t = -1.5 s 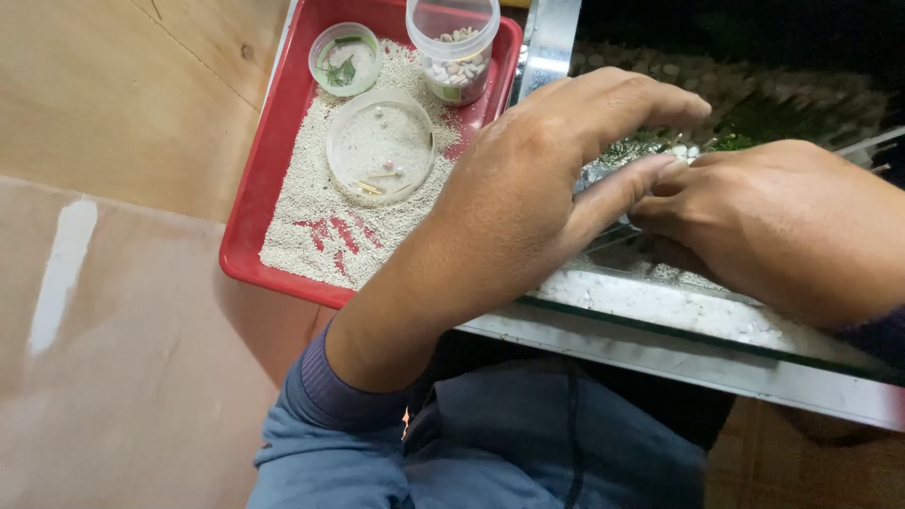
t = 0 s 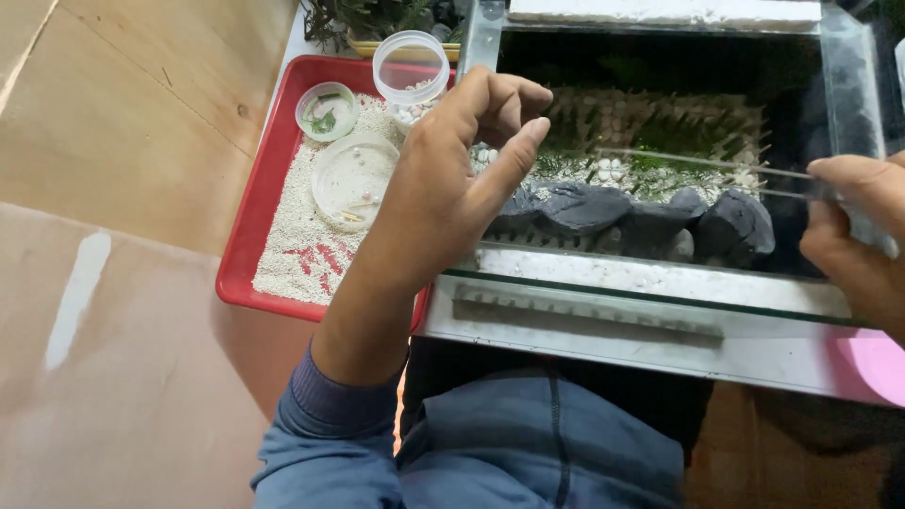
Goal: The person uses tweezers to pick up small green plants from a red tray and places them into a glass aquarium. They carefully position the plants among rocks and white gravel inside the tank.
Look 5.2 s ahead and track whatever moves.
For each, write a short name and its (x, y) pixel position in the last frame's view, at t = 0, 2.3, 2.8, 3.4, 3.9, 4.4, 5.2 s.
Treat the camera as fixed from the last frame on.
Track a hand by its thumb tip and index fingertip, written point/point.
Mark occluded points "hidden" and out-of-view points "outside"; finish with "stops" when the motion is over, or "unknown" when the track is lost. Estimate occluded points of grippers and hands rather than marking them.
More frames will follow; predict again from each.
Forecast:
long metal tweezers: (749, 177) hidden hidden (756, 105) (746, 98) (697, 34) (667, 109)
tiny wooden stick: (359, 208) (359, 208) (342, 179) (319, 144) (352, 147) (517, 84) (525, 96)
left hand: (539, 127)/(532, 128) (346, 203)/(339, 200) (355, 208)/(350, 215) (312, 170)/(318, 152) (354, 155)/(347, 143) (527, 107)/(531, 89) (521, 107)/(525, 100)

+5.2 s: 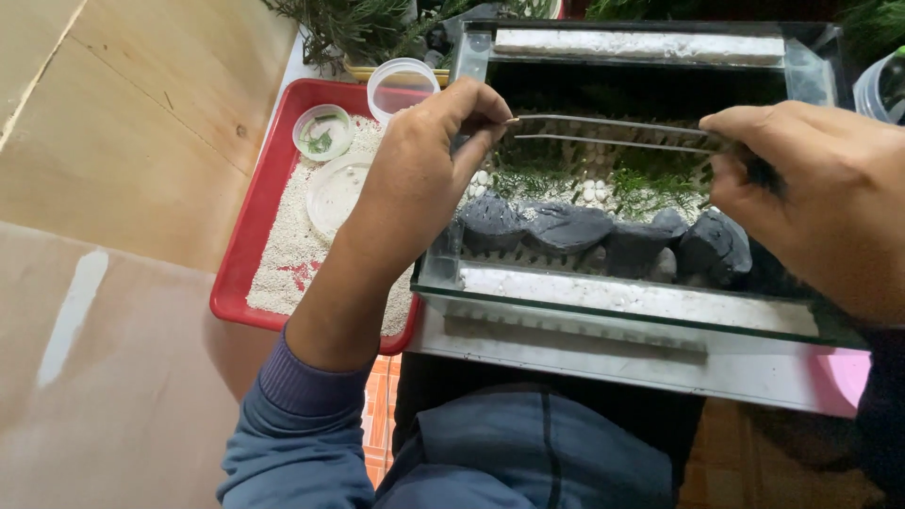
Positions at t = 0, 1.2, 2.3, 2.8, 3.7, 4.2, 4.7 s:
long metal tweezers: (643, 134) (635, 137) (647, 197) (568, 245) (550, 257) stops
left hand: (506, 132)/(509, 126) (505, 141)/(511, 134) (521, 103)/(507, 67) (522, 103)/(519, 103) (524, 109)/(497, 130) (523, 109)/(507, 126) (526, 110)/(514, 123)
right hand: (723, 154)/(707, 121) (718, 148)/(704, 128) (686, 187)/(673, 193) (612, 230)/(631, 238) (584, 258)/(595, 246) (596, 255)/(585, 242) (594, 250)/(585, 244)

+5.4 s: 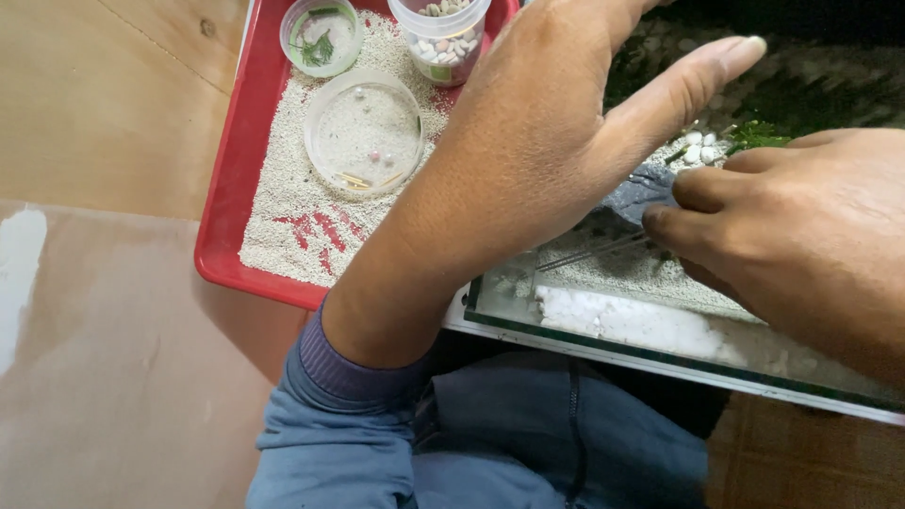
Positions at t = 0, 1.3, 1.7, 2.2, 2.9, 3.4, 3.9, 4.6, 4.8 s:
long metal tweezers: (622, 243) (653, 209) (647, 209) stops
left hand: (743, 50)/(705, 40) (727, 63)/(687, 52) (735, 60)/(693, 49) (736, 62)/(663, 83) (745, 55)/(696, 57) (742, 54)/(702, 54) (743, 53)/(708, 49) (742, 55)/(699, 59) (740, 58)/(701, 57)
right hand: (675, 240)/(668, 220) (699, 217)/(724, 196) (691, 210)/(722, 205) (698, 200)/(723, 207) (697, 198)/(717, 204) (707, 201)/(706, 201) (709, 195)/(712, 210) (706, 216)/(697, 195) (714, 218)/(709, 207)

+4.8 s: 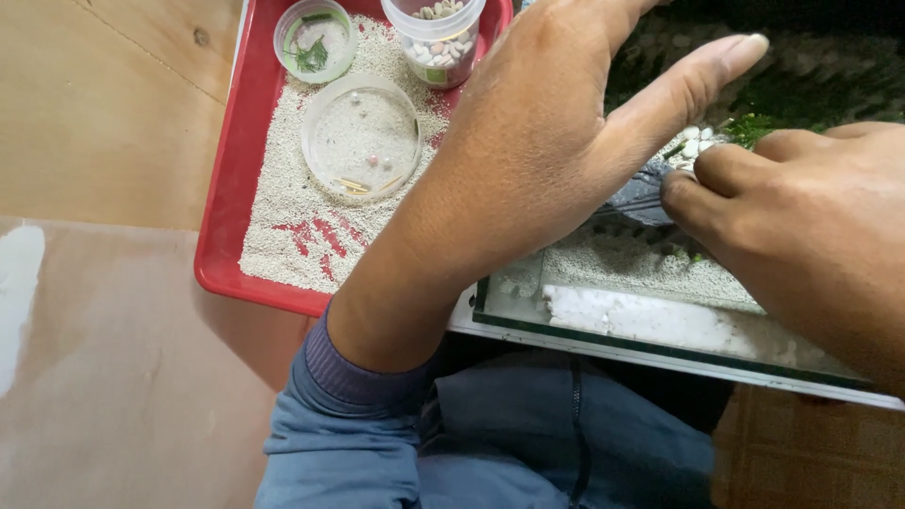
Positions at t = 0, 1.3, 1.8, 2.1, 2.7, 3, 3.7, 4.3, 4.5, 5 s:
long metal tweezers: (641, 204) (640, 203) (640, 203) (641, 203) (642, 203) (643, 203) (643, 204) (643, 204) (642, 203) (660, 201)
left hand: (743, 50)/(701, 51) (749, 44)/(697, 48) (755, 45)/(711, 36) (749, 43)/(712, 37) (751, 46)/(706, 42) (750, 43)/(714, 31) (755, 39)/(718, 21) (756, 43)/(721, 20) (751, 43)/(727, 7) (748, 43)/(716, 25)
right hand: (713, 211)/(708, 200) (730, 211)/(710, 207) (736, 213)/(712, 209) (741, 215)/(706, 204) (736, 215)/(709, 206) (741, 212)/(715, 208) (745, 216)/(715, 212) (719, 214)/(710, 210) (698, 214)/(716, 213) (702, 221)/(724, 200)

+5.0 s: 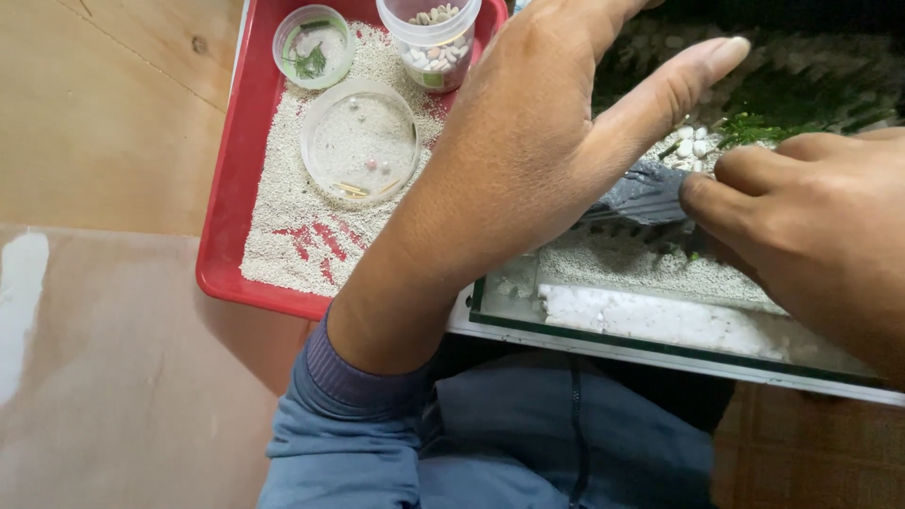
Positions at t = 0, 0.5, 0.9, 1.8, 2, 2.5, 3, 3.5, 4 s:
left hand: (723, 51)/(696, 32) (730, 49)/(688, 44) (725, 50)/(682, 50) (725, 50)/(683, 48) (734, 48)/(690, 43) (727, 51)/(709, 14) (728, 49)/(686, 44) (727, 51)/(694, 33) (726, 53)/(706, 12)

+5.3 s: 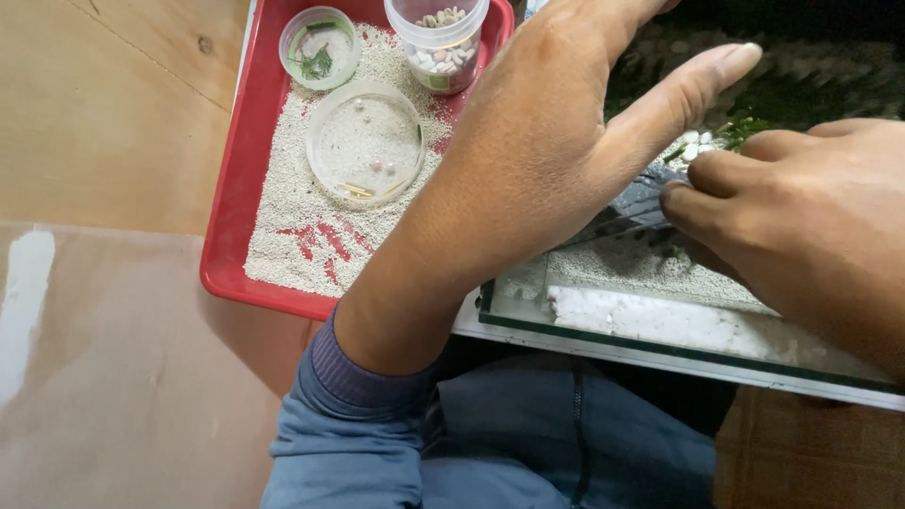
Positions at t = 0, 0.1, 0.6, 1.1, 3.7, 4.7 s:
long metal tweezers: (639, 218) (645, 215) (641, 208) (644, 213) (818, 160) (877, 136)
left hand: (744, 55)/(702, 54) (738, 59)/(719, 33) (740, 59)/(715, 31) (745, 58)/(716, 22) (335, 134)/(329, 126) (732, 97)/(745, 73)
right hand: (674, 220)/(714, 215) (681, 221)/(724, 219) (682, 212)/(725, 219) (683, 220)/(719, 216) (865, 177)/(870, 135) outside

